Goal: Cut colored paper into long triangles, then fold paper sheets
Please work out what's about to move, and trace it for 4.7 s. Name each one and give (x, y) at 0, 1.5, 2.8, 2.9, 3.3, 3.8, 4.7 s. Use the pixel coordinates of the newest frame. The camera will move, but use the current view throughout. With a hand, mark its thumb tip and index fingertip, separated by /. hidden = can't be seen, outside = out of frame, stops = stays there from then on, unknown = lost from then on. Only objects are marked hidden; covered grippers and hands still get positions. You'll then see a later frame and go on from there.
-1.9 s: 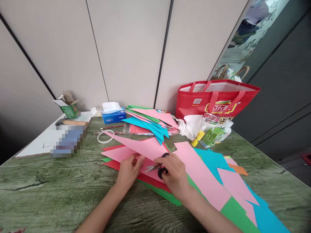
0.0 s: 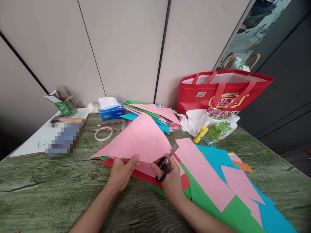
black-handled scissors: (165, 164) (154, 177) stops
left hand: (140, 154)/(138, 145) (143, 159)/(144, 164) (144, 160)/(144, 163) (144, 160)/(144, 164) (140, 154)/(139, 156) (142, 159)/(143, 163) (143, 158)/(143, 164)
right hand: (150, 164)/(156, 157) (149, 188)/(143, 176) (145, 192)/(145, 182) (145, 190)/(146, 183) (145, 186)/(146, 180) (147, 189)/(143, 177) (144, 187)/(145, 181)

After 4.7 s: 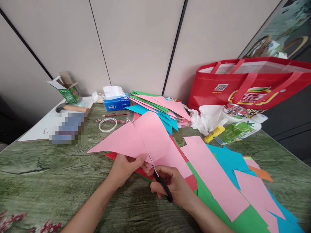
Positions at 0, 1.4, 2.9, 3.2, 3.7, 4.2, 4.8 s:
left hand: (148, 156)/(148, 162) (146, 158)/(146, 168) (147, 157)/(146, 169) (144, 153)/(144, 156) (146, 156)/(147, 165) (147, 158)/(147, 170) (148, 158)/(148, 163)
right hand: (148, 189)/(150, 180) (150, 188)/(150, 178) (148, 185)/(151, 180) (148, 187)/(151, 181) (151, 188)/(148, 174) (150, 182)/(149, 178) (149, 180)/(150, 181)

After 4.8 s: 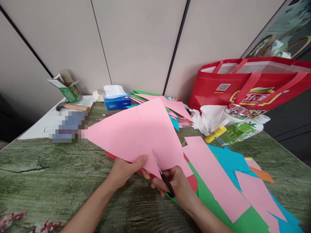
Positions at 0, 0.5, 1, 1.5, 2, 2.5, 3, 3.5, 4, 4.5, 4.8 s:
pink triangular paper sheet: (139, 135) (122, 126) (138, 135) (141, 137) (141, 136) (144, 136) (134, 135) (134, 136) (135, 136) (137, 137) (139, 140)
left hand: (149, 158)/(149, 164) (138, 149)/(137, 156) (150, 162)/(151, 172) (153, 165)/(153, 178) (154, 165)/(154, 179) (149, 158)/(149, 163) (145, 154)/(146, 172) (146, 155)/(149, 170) (146, 154)/(148, 169) (145, 156)/(149, 170) (146, 159)/(150, 177)
right hand: (150, 180)/(150, 181) (153, 187)/(151, 166) (153, 186)/(148, 165) (154, 184)/(153, 175) (154, 180)/(152, 174) (153, 182)/(155, 174) (152, 184)/(155, 171) (153, 185)/(155, 170) (152, 180)/(153, 171) (151, 182)/(154, 170) (152, 181)/(156, 166)

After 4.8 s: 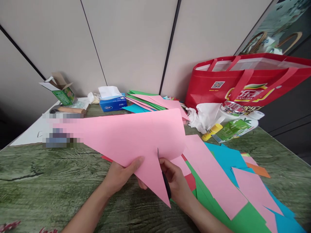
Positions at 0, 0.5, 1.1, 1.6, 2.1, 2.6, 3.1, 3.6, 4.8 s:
black-handled scissors: (164, 176) (164, 175) (163, 173) (164, 169) (160, 166) (165, 170) (168, 172) (167, 171) (171, 168)
pink triangular paper sheet: (135, 142) (135, 142) (135, 142) (136, 141) (134, 139) (137, 142) (139, 142) (139, 143) (140, 148)
left hand: (142, 161)/(146, 179) (143, 161)/(146, 179) (143, 160)/(146, 178) (144, 159)/(148, 177) (141, 156)/(144, 173) (147, 161)/(149, 181) (149, 162)/(150, 183) (149, 161)/(150, 182) (144, 157)/(144, 172)
right hand: (148, 183)/(152, 168) (148, 184)/(153, 171) (148, 180)/(150, 170) (152, 179)/(151, 169) (148, 172)/(147, 163) (150, 176)/(152, 166) (153, 176)/(153, 167) (154, 173)/(155, 171) (155, 174)/(154, 159)

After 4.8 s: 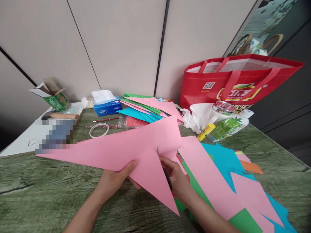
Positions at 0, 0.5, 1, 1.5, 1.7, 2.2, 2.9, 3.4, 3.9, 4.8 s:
pink triangular paper sheet: (134, 153) (134, 153) (135, 154) (137, 156) (137, 156) (138, 153) (137, 157) (140, 159) (140, 159) (142, 162)
left hand: (138, 162)/(138, 178) (137, 162)/(138, 175) (139, 163)/(139, 173) (140, 165)/(141, 179) (141, 166)/(141, 179) (139, 167)/(139, 176) (131, 158)/(129, 152) (136, 160)/(137, 161) (136, 159)/(136, 158) (140, 161)/(141, 163)
right hand: (149, 179)/(149, 164) (149, 180)/(150, 167) (149, 179)/(150, 166) (150, 176)/(151, 163) (150, 177)/(151, 165) (151, 175)/(152, 165) (151, 174)/(151, 162) (152, 173)/(152, 160) (152, 175)/(153, 163) (154, 169)/(155, 158)

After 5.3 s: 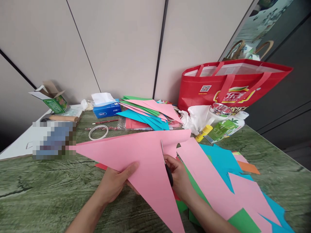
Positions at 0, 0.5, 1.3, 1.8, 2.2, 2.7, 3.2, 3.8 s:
pink triangular paper sheet: (141, 163) (139, 162) (142, 168) (142, 168) (143, 168) (143, 169) (143, 168) (144, 171)
left hand: (140, 163)/(140, 165) (127, 155)/(126, 147) (134, 159)/(133, 155) (133, 159)/(133, 155) (134, 160)/(134, 159) (134, 159)/(134, 155) (134, 159)/(134, 155) (137, 162)/(137, 157)

